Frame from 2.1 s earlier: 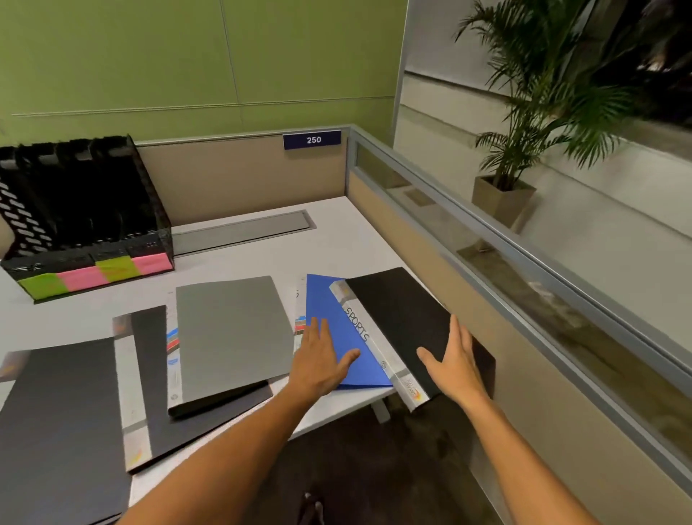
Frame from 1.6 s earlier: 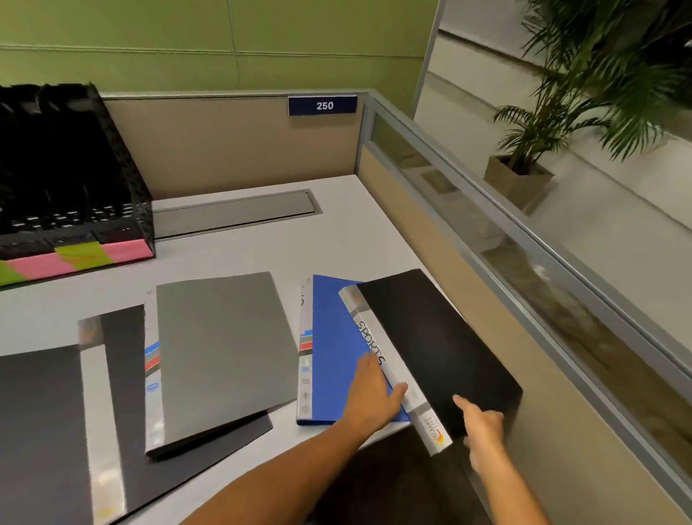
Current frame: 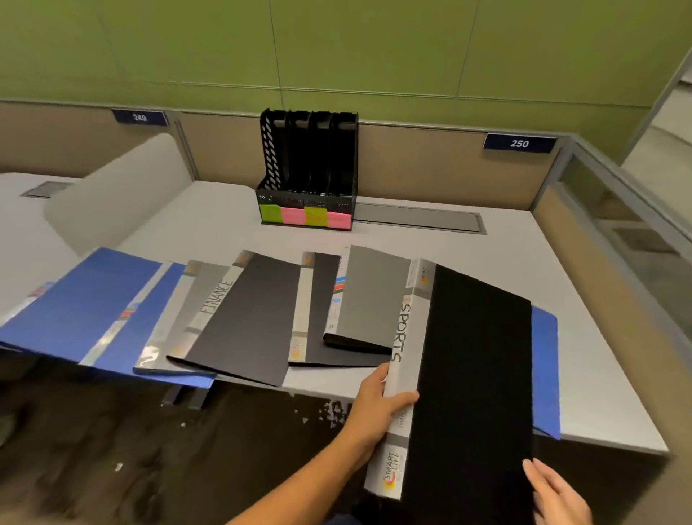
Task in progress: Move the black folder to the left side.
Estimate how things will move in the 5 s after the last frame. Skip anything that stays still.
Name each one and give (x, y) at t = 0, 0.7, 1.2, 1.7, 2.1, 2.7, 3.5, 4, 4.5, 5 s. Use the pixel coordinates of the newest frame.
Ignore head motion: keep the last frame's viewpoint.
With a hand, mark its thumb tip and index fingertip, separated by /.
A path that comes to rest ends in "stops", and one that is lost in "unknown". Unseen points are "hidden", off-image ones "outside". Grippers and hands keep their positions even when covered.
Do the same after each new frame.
black SPORTS folder: (463, 395) (370, 368) (343, 331) (330, 331) (301, 312) (252, 312) (253, 311) (249, 301) (191, 267) (216, 291)
gray SPORTS folder: (186, 314) (186, 314) (186, 314) (186, 314) (186, 314) (186, 297) (193, 301) (148, 281) (79, 230) (134, 272)
left hand: (421, 389)/(406, 363) (339, 370)/(325, 342) (297, 321)/(297, 303) (286, 315)/(291, 310) (253, 300)/(258, 301) (169, 307)/(160, 306) (187, 327)/(170, 310) (153, 284)/(145, 273) (106, 238)/(107, 227) (180, 291)/(181, 283)
right hand: (513, 471)/(516, 466) (423, 398)/(416, 408) (396, 365)/(401, 376) (381, 365)/(389, 374) (356, 339)/(358, 348) (296, 313)/(298, 319) (289, 321)/(294, 328) (285, 314)/(297, 323) (241, 286)/(234, 290) (268, 331)/(280, 320)

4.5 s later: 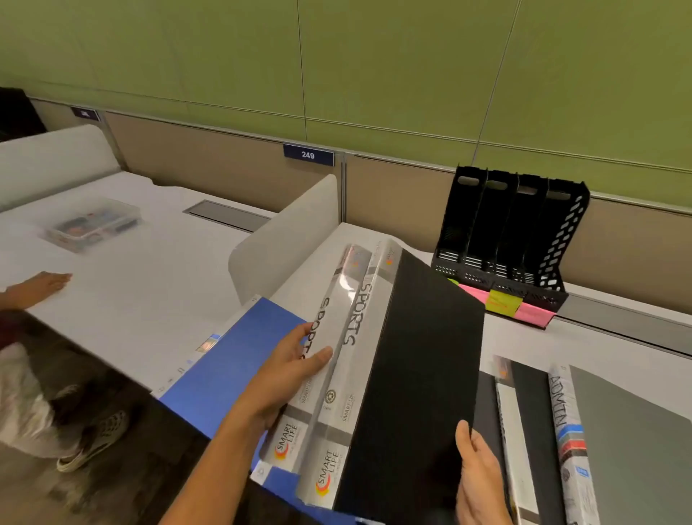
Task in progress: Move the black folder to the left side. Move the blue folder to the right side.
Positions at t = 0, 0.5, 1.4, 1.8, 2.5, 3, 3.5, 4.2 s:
black SPORTS folder: (398, 384) (434, 435) (428, 438) (432, 425) stops
gray SPORTS folder: (322, 352) (360, 407) (362, 415) stops
blue ADMIN folder: (292, 493) (292, 493) (292, 493) (292, 493) (303, 389) (279, 350) (331, 340) hidden
left hand: (331, 349)/(327, 327) (390, 424)/(377, 398) (382, 429)/(372, 404) (324, 397)/(321, 375) (314, 404)/(304, 399) (300, 372)/(288, 348) (280, 344)/(277, 319) outside
right hand: (456, 424)/(440, 423) (480, 496)/(490, 477) (468, 494)/(508, 463) (402, 437)/(431, 395) (313, 449)/(345, 415) (306, 419)/(340, 389) (386, 426)/(420, 401) outside

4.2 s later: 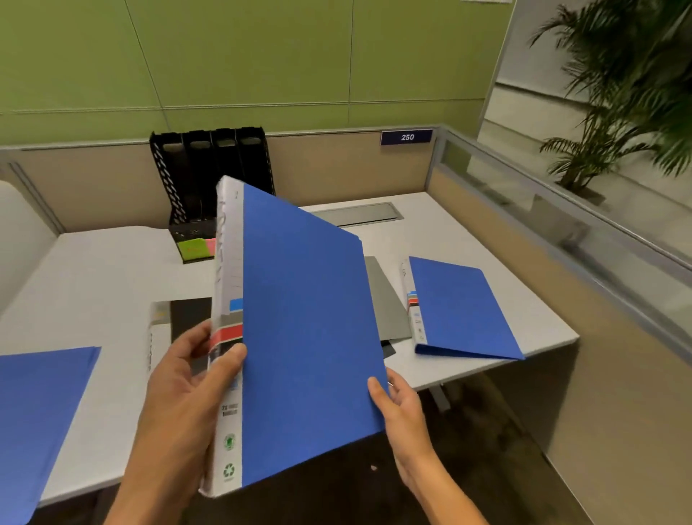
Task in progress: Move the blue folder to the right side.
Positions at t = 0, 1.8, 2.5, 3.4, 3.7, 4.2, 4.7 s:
blue ADMIN folder: (297, 336) (239, 355) (300, 298) (354, 296) (348, 293) (353, 296) (353, 296)
right hand: (367, 377)/(365, 366) (251, 439)/(248, 425) (357, 326)/(362, 330) (401, 313)/(406, 305) (390, 315)/(395, 304) (415, 304)/(425, 288) (471, 312)/(490, 300)

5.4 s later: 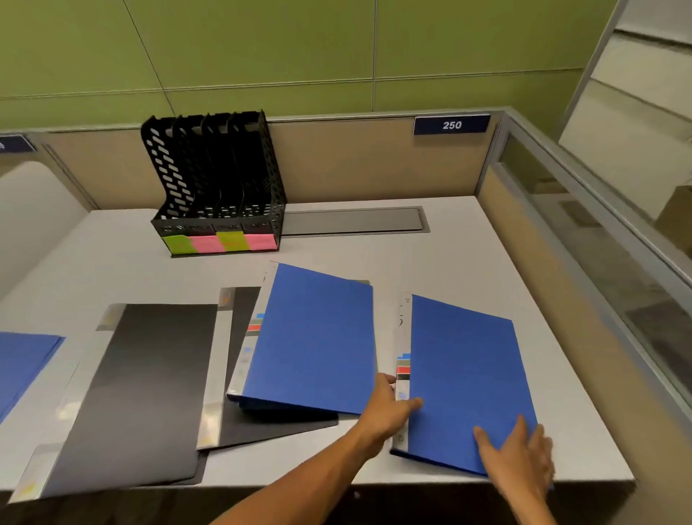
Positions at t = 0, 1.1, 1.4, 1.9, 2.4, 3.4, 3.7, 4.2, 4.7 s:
blue HR folder: (463, 381) (385, 361) (297, 374) (137, 383) (28, 392) (4, 388) (24, 395) (76, 376) (80, 357)
blue folder with striped spine: (19, 363) (19, 363) (19, 363) (19, 363) (19, 363) (19, 363) (28, 486) (4, 462) outside
left hand: (422, 399)/(403, 381) (305, 414)/(300, 374) (121, 497)/(114, 432) outside outside outside outside outside outside
right hand: (478, 428)/(526, 417) (397, 417)/(444, 410) (279, 453)/(333, 438) (101, 489)/(144, 463) (18, 453)/(58, 426) outside outside outside/(41, 401) outside

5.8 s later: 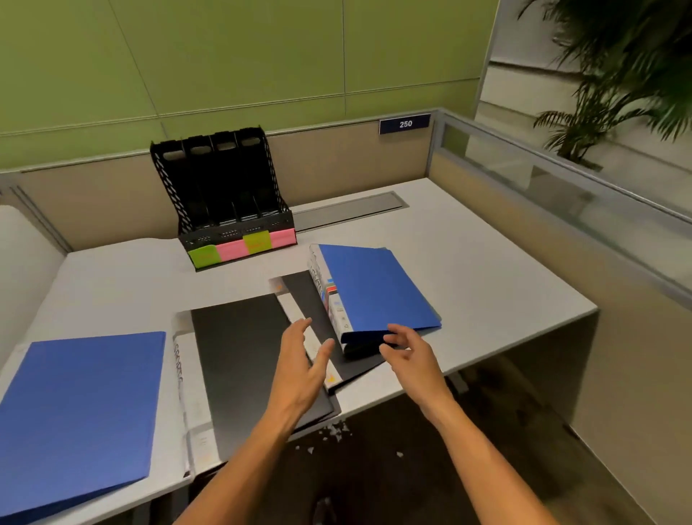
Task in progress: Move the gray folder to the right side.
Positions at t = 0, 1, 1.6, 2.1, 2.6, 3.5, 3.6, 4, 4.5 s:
blue ADMIN folder: (370, 290) (369, 299) (397, 297) (474, 282) (497, 292) (490, 274) stops
gray ADMIN folder: (362, 344) (371, 351) (349, 305) (431, 289) (447, 284) (452, 283) stops
black FINANCE folder: (314, 325) (314, 325) (314, 325) (314, 325) (314, 325) (314, 325) (314, 325) (314, 325) (345, 320)
left hand: (329, 341)/(308, 318) (343, 285)/(312, 294) (366, 274)/(356, 281) (466, 266)/(444, 271) (483, 276)/(471, 277) (436, 274)/(420, 279) (420, 280)/(408, 284) (370, 311)/(356, 311) (339, 331)/(305, 344)
right hand: (380, 345)/(384, 327) (398, 293)/(420, 291) (423, 296)/(428, 301) (508, 278)/(508, 273) (533, 283)/(535, 282) (463, 248)/(477, 223) (446, 253)/(456, 225) (397, 300)/(401, 269) (374, 333)/(388, 299)

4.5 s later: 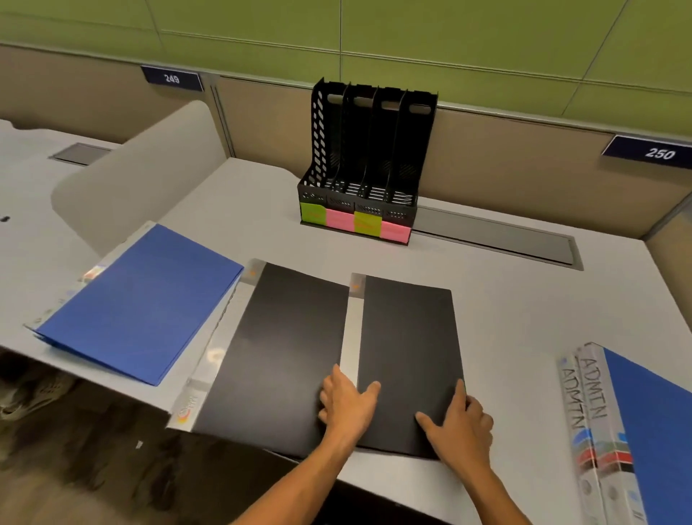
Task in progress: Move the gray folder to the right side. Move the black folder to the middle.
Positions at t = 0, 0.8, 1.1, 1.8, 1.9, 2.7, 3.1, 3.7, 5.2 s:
black SPORTS folder: (270, 355) (270, 355) (270, 355) (270, 355) (270, 355) (291, 360) (294, 358) (304, 376) (127, 303)
gray SPORTS folder: hidden (212, 340) (212, 340) (212, 340) (212, 340) (235, 323) (239, 325) (242, 335) hidden
black FINANCE folder: (402, 363) (446, 386) stops
left hand: (376, 382)/(337, 365) (391, 394)/(383, 383) (401, 401)/(385, 385) (377, 391)/(377, 376) (360, 375)/(358, 359) (258, 344)/(222, 320) (262, 346)/(233, 327) (270, 368)/(246, 345) (54, 291)/(28, 274)
right hand: (417, 409)/(464, 380) (467, 433)/(509, 416) (471, 436)/(498, 411) (415, 422)/(441, 391) (379, 407)/(403, 377) (303, 397)/(339, 365) (306, 402)/(342, 369) (326, 407)/(353, 378) (158, 346)/(171, 332)

